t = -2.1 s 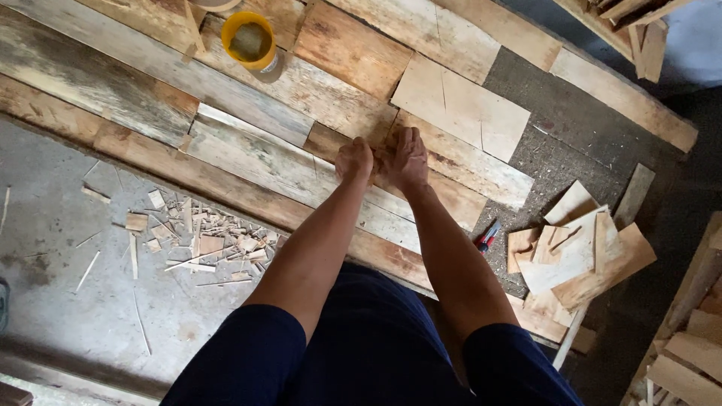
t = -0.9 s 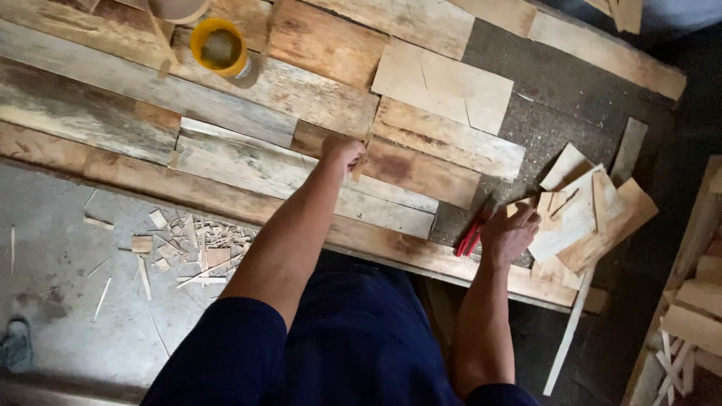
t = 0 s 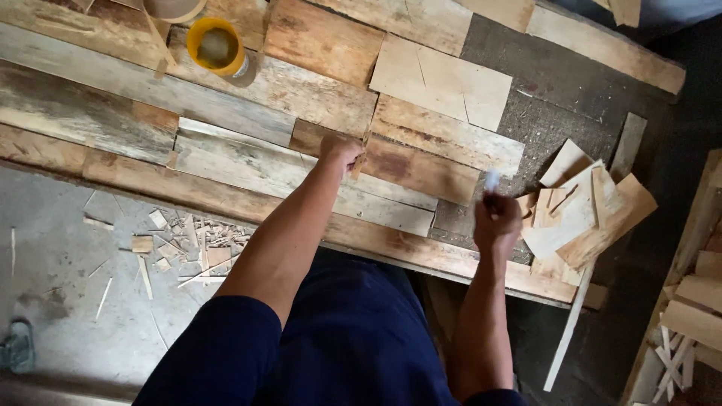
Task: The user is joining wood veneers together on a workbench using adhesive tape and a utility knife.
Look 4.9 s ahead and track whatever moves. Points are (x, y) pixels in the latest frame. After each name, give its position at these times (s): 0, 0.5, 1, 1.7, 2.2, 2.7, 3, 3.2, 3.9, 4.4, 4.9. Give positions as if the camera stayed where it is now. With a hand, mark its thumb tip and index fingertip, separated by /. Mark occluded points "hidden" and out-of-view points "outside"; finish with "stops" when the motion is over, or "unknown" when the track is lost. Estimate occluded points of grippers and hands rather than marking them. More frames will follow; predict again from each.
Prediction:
red utility knife: (491, 197) (383, 150) (383, 150) (381, 150) (383, 151) (382, 153) (391, 153) (459, 175) (484, 223) stops
short strip of brown tape: (359, 165) (357, 164) (358, 166) (357, 166) (357, 166) (355, 166) (358, 165) (353, 162) (230, 205) (218, 226) (209, 241)
left hand: (364, 147)/(362, 147) (357, 153)/(356, 151) (362, 152)/(359, 150) (362, 151)/(361, 150) (360, 150)/(360, 148) (359, 151)/(358, 148) (359, 148)/(358, 147) (352, 137)/(355, 141) (238, 197)/(230, 200) (229, 219)/(222, 219) (219, 235)/(215, 237)
right hand: (480, 202)/(493, 198) (390, 152)/(392, 149) (387, 154)/(390, 148) (386, 153)/(386, 144) (390, 151)/(390, 148) (389, 154)/(388, 150) (395, 153)/(397, 152) (453, 169)/(458, 180) (446, 184)/(455, 188) (356, 142)/(367, 162) (353, 148)/(365, 154)

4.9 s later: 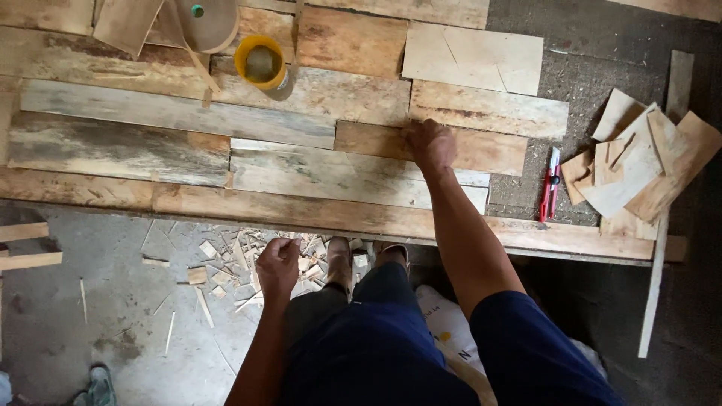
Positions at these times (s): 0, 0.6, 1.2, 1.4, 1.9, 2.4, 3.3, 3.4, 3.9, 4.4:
short strip of brown tape: (289, 247) (283, 261) (280, 269) (279, 270) (278, 265) (279, 262) (326, 205) (330, 203) (329, 204) (334, 194)
left hand: (297, 240)/(293, 243) (291, 255)/(288, 256) (289, 264)/(285, 267) (289, 264)/(286, 266) (287, 260)/(284, 262) (290, 259)/(286, 259) (326, 206)/(326, 200) (329, 205)/(317, 188) (332, 201)/(315, 184) (340, 195)/(335, 195)
right hand: (403, 136)/(415, 140) (400, 118)/(413, 142) (401, 116)/(416, 146) (402, 121)/(418, 149) (404, 130)/(424, 135) (400, 164)/(413, 139) (341, 202)/(336, 182) (334, 203)/(331, 183) (330, 203)/(333, 185) (333, 195)/(341, 176)

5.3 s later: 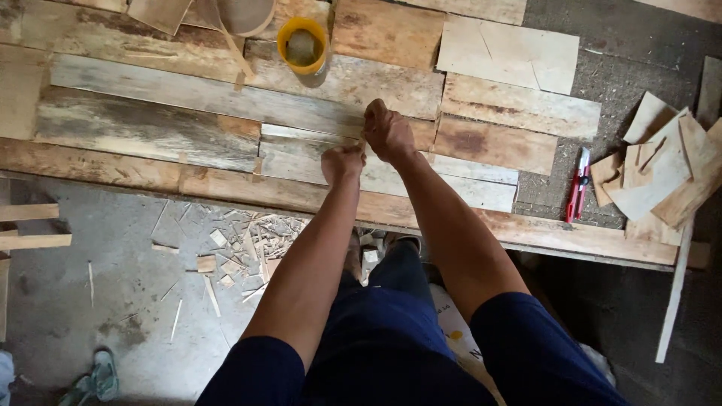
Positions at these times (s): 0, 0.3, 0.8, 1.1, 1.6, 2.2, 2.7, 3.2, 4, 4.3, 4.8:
red utility knife: (579, 185) (579, 185) (579, 185) (579, 185) (579, 185) (579, 185) (579, 185) (588, 177) (507, 157) (410, 141) (388, 140)
left hand: (359, 145)/(362, 154) (361, 140)/(360, 155) (364, 135)/(361, 155) (364, 135)/(359, 156) (360, 133)/(359, 156) (331, 134)/(350, 150) (357, 143)/(355, 160) (357, 134)/(361, 155) (364, 144)/(351, 141) stops
right hand: (366, 121)/(371, 114) (363, 124)/(369, 110) (362, 127)/(368, 111) (366, 120)/(383, 108) (365, 124)/(385, 110) (363, 137)/(377, 115) (493, 141)/(492, 135) (569, 190)/(593, 181) (512, 172)/(503, 154) (428, 144)/(418, 138) (412, 140)/(400, 134)

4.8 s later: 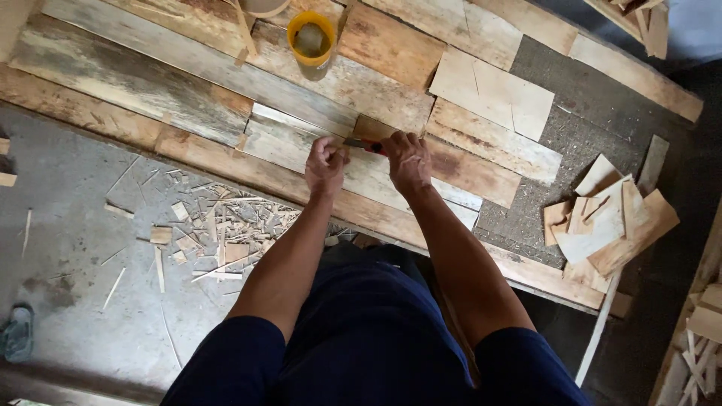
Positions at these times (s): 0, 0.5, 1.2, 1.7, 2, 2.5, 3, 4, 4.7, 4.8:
red utility knife: (371, 145) (370, 144) (375, 148) (527, 200) (533, 225) (520, 232) stops
short strip of brown tape: (340, 152) (341, 153) (343, 154) (338, 159) (343, 161) (346, 177) (352, 179) (366, 117) (351, 117) (352, 117)
left hand: (342, 149)/(333, 140) (343, 148)/(337, 133) (341, 150)/(333, 131) (334, 156)/(320, 135) (330, 158)/(323, 136) (322, 169)/(333, 147) (329, 174)/(334, 148) (352, 167)/(354, 146) (350, 161)/(349, 136) (350, 162)/(349, 138)
right hand: (392, 152)/(383, 144) (391, 150)/(380, 143) (395, 154)/(384, 143) (514, 203)/(525, 206) (529, 218)/(536, 234) (415, 195)/(417, 188) (369, 176)/(374, 160) (376, 110)/(386, 94) (361, 110)/(366, 93) (359, 109)/(366, 93)

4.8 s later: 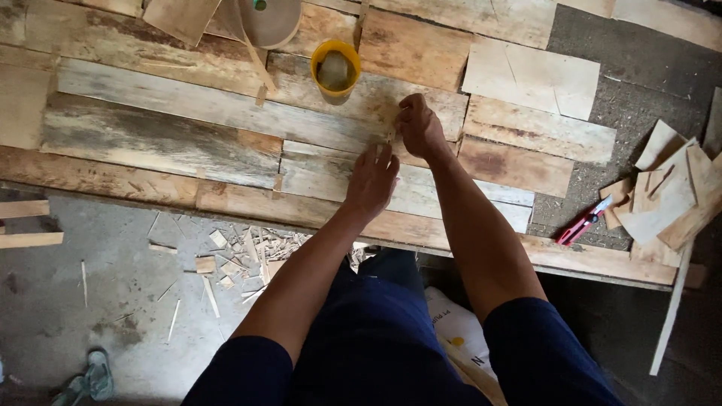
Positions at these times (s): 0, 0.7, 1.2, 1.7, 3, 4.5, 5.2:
left hand: (397, 182)/(393, 157) (396, 178)/(394, 161) (397, 180)/(397, 156) (395, 183)/(394, 157) (386, 162)/(389, 130) (432, 183)/(404, 134) (412, 206)/(406, 155)
right hand: (399, 123)/(404, 105) (398, 125)/(399, 105) (393, 123)/(399, 106) (394, 120)/(413, 102) (418, 192)/(452, 171) (430, 213)/(464, 194) (442, 207)/(478, 190)

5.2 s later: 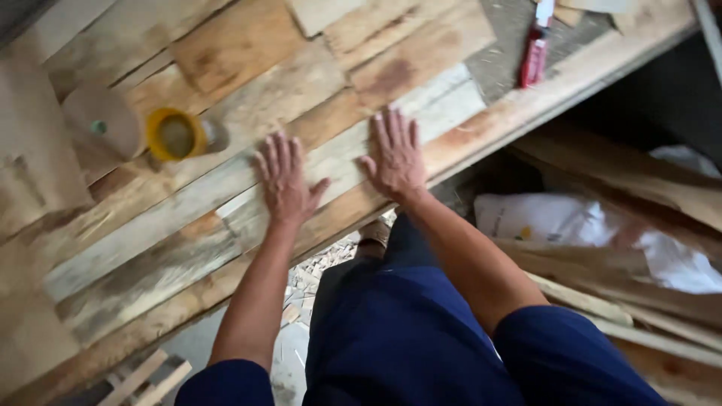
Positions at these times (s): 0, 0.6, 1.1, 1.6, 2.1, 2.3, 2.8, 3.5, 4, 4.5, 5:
left hand: (332, 177)/(292, 138) (327, 198)/(308, 162) (371, 171)/(347, 124) (380, 167)/(368, 124) (380, 154)/(364, 114) (375, 167)/(364, 127) (332, 145)/(285, 114) (359, 100)/(331, 58) (341, 122)/(302, 87) (325, 193)/(294, 168) (320, 193)/(290, 168)
right hand: (358, 156)/(378, 112) (357, 158)/(375, 113) (355, 160)/(374, 117) (358, 161)/(376, 115) (359, 161)/(375, 115) (356, 160)/(372, 115) (354, 156)/(374, 111) (352, 151)/(372, 107) (352, 151)/(373, 109) (355, 149)/(374, 106) (416, 95)/(442, 53)

